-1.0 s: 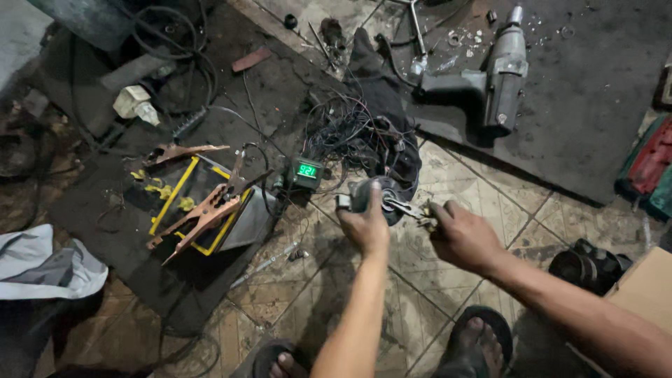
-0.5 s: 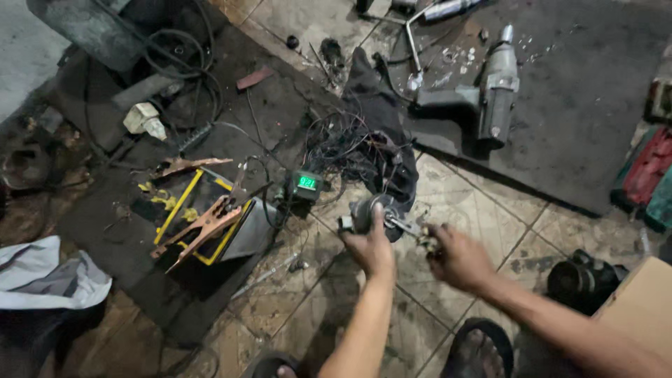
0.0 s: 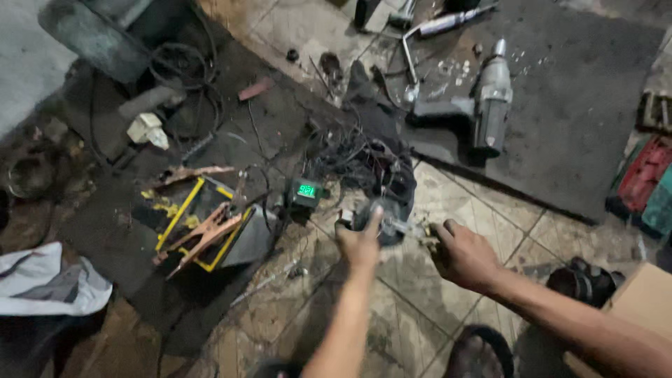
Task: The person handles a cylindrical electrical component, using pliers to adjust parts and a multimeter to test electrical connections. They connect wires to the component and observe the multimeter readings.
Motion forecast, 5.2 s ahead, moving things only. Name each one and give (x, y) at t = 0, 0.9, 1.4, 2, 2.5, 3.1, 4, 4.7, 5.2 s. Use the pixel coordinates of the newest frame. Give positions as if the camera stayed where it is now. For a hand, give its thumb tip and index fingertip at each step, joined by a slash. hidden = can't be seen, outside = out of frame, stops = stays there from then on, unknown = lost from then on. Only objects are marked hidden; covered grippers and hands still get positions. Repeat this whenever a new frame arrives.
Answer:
black cylindrical motor: (378, 223) (387, 248) (388, 267) (386, 230) (387, 248) (378, 245) (375, 234) (373, 235) (380, 237)
long-nose pliers: (416, 232) (430, 245) (430, 264) (429, 266) (438, 258) (423, 279) (421, 263) (449, 288) (456, 268)
left hand: (385, 209)/(362, 211) (390, 229)/(386, 228) (395, 247)/(389, 245) (407, 238)/(366, 221) (397, 239)/(371, 235) (393, 243)/(367, 235) (395, 237)/(370, 232) (388, 248)/(359, 224) (396, 248)/(368, 219)
right hand: (429, 251)/(427, 230) (441, 248)/(434, 227) (441, 261)/(430, 237) (426, 287)/(423, 269) (445, 270)/(444, 251) (429, 294)/(427, 279) (427, 287)/(426, 267) (444, 304)/(442, 282) (430, 255)/(434, 246)

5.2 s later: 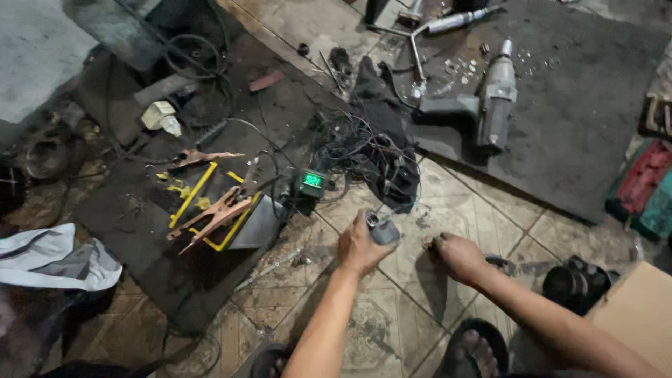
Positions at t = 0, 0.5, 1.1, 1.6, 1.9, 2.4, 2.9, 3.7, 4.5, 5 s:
black cylindrical motor: (382, 230) (383, 242) stops
short red jumper wire: (430, 243) (416, 208) (376, 206) (374, 210) stops
left hand: (398, 240)/(371, 212) (392, 262)/(370, 212) (394, 261)/(377, 211) (392, 259)/(378, 218) (391, 260)/(380, 215) (392, 262)/(384, 210) (392, 265)/(381, 207) stops
right hand: (430, 250)/(434, 241) (426, 209)/(421, 207) (382, 220)/(379, 213) (379, 225)/(374, 217) (388, 226)/(381, 215) (390, 227)/(382, 216) (404, 210)/(392, 192) (386, 171)/(388, 163) (378, 186)/(376, 188) (374, 181)/(371, 185)

